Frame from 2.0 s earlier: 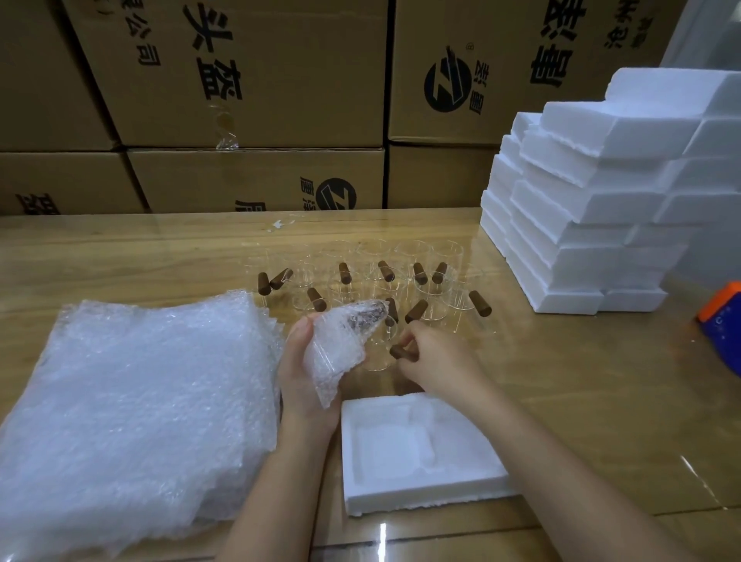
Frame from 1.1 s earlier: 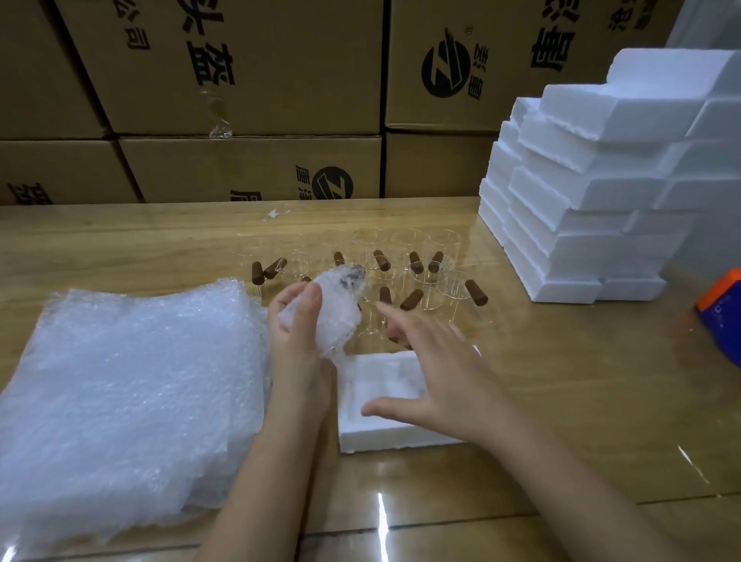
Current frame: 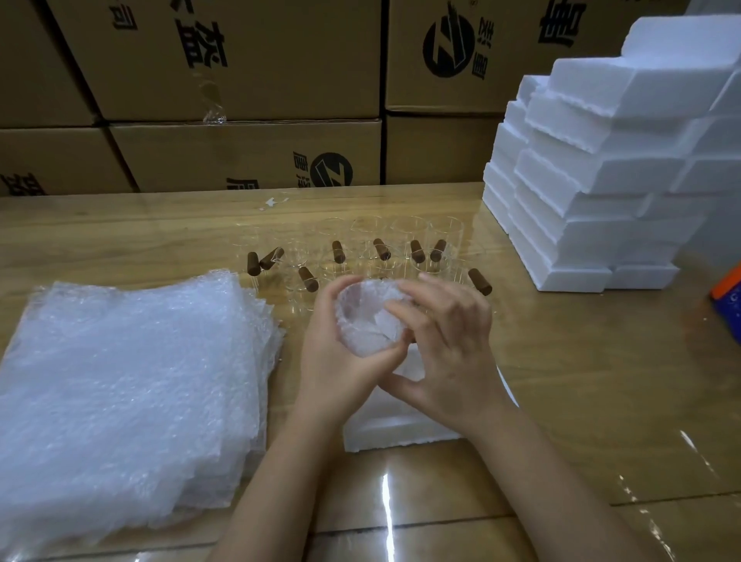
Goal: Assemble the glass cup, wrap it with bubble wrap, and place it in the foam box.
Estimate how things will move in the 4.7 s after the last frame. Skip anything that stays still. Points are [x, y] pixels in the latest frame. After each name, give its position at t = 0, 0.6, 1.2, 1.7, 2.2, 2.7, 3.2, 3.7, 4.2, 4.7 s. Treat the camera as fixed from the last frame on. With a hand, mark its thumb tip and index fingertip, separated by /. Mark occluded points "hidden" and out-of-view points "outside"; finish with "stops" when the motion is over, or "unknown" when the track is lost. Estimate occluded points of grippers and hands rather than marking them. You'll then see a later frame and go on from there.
bubble-wrapped glass cup: [373, 317] [388, 350] [385, 346] [399, 349] [383, 378] [388, 379] [398, 374] [398, 374] [398, 374] hidden
white foam box lid: [631, 87] [631, 87] [631, 87] [631, 87] [631, 87] [631, 87] [631, 87] [624, 76] [502, 152] [433, 361]
left hand: [411, 339]/[372, 277] [409, 366]/[396, 299] [411, 365]/[389, 295] [435, 387]/[415, 312] [329, 299]/[364, 312] [373, 349]/[385, 332] [367, 334]/[376, 333] [345, 330]/[363, 340] [315, 321]/[349, 325] [345, 335]/[347, 308]
right hand: [364, 351]/[388, 298] [365, 362]/[365, 338] [370, 370]/[376, 355] [416, 309]/[409, 342] [396, 331]/[406, 352] [404, 327]/[417, 331] [523, 201]/[531, 168] [618, 119]/[644, 33] [588, 153]/[603, 125] [484, 299]/[464, 319]

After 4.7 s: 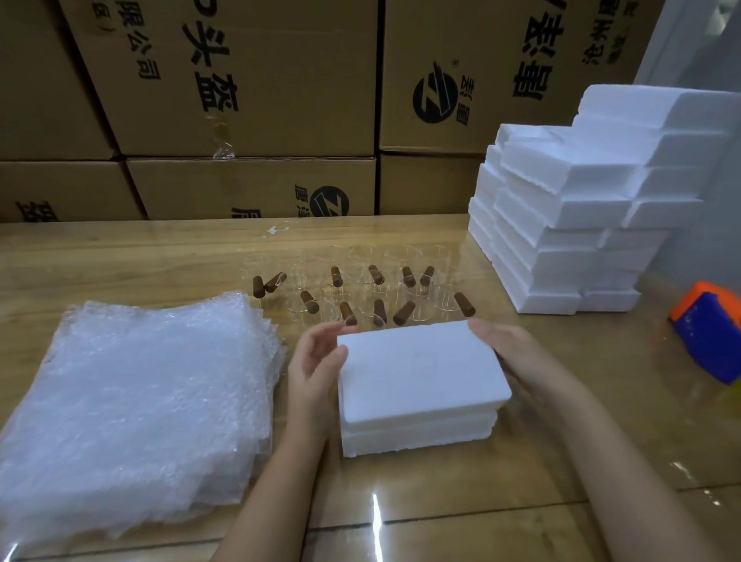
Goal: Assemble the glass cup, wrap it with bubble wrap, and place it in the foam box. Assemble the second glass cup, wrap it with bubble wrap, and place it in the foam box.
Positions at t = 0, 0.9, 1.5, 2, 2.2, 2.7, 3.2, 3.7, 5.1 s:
white foam box base: [419, 433] [423, 434] [424, 436] [439, 394] [445, 377] [359, 204] [291, 212] [292, 240] [290, 246]
white foam box lid: [421, 373] [419, 377] [418, 371] [433, 331] [440, 319] [344, 185] [290, 184] [290, 215] [289, 216]
left hand: [344, 348]/[346, 326] [352, 358]/[353, 340] [372, 365]/[359, 385] [380, 330]/[353, 312] [380, 318]/[354, 292] [308, 190]/[304, 221] [284, 188]/[276, 204] [282, 220]/[268, 237] [272, 209]/[285, 204]
right hand: [465, 319]/[449, 337] [465, 333]/[448, 343] [458, 359]/[452, 366] [486, 335]/[472, 311] [487, 314]/[478, 283] [473, 261]/[471, 252] [439, 328]/[437, 303] [438, 331]/[435, 306] [442, 329]/[438, 312]

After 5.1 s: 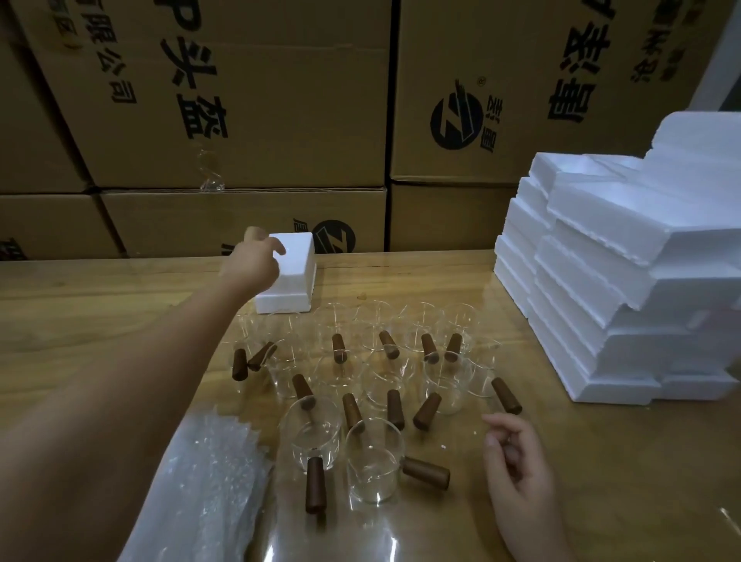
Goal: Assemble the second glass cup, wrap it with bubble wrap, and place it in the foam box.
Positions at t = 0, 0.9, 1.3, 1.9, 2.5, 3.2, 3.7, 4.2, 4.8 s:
glass cup with wooden handle: [375, 460] [375, 460] [375, 460] [375, 460] [378, 455] [393, 447] [389, 449] [404, 464] [403, 467]
left hand: [261, 260]/[279, 251] [452, 504]/[448, 541] [422, 479]/[437, 514] [411, 473]/[423, 516] [404, 470]/[421, 510] [383, 452]/[381, 444] [380, 463]/[387, 424] [355, 452]/[415, 444] [383, 504]/[400, 439]
right hand: [481, 441]/[478, 427] [438, 458]/[437, 455] [432, 462]/[433, 471] [626, 259]/[634, 228] [406, 477]/[406, 480] [425, 455]/[423, 462] [415, 474]/[413, 474] [416, 536]/outside [416, 497]/[435, 555]

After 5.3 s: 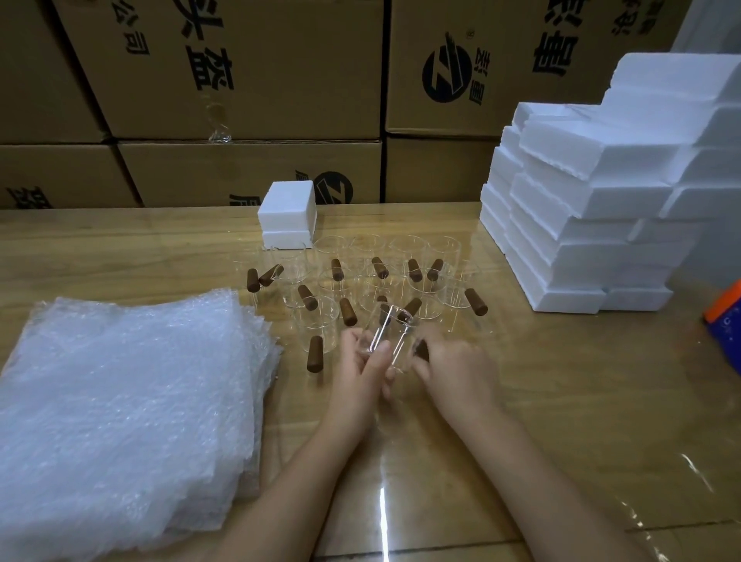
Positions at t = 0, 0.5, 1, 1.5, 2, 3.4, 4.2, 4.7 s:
glass cup with wooden handle: [390, 338] [389, 342] [373, 338] [364, 328] [414, 346] [426, 339] [384, 344] [398, 334]
left hand: [390, 347]/[381, 343] [388, 348]/[368, 296] [381, 315]/[361, 307] [402, 321]/[345, 290] [437, 357]/[399, 298] [436, 351]/[401, 306] [345, 309]/[376, 293] [392, 327]/[377, 296]
right hand: [404, 349]/[415, 336] [419, 322]/[419, 309] [391, 332]/[372, 322] [374, 351]/[390, 312] [426, 307]/[400, 302] [457, 319]/[412, 315] [399, 332]/[397, 284] [405, 328]/[419, 281]

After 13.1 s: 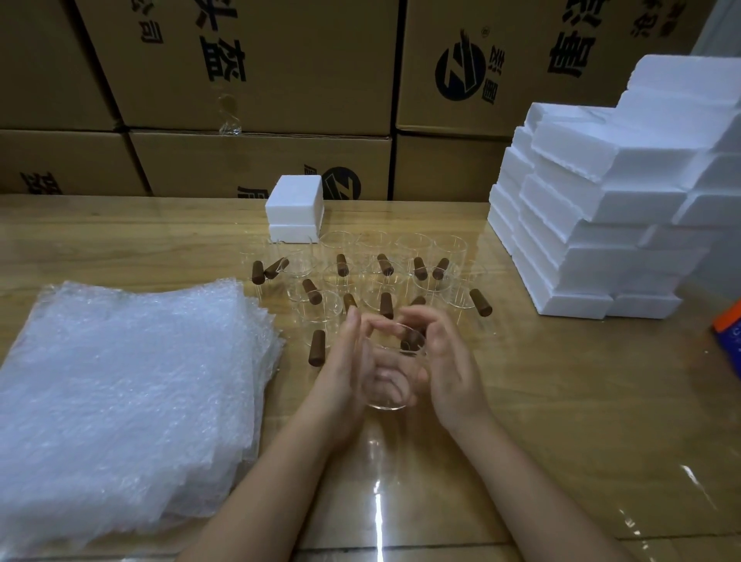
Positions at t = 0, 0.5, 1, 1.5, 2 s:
glass cup with wooden handle: hidden [380, 355] [389, 367] [418, 378] [386, 358]

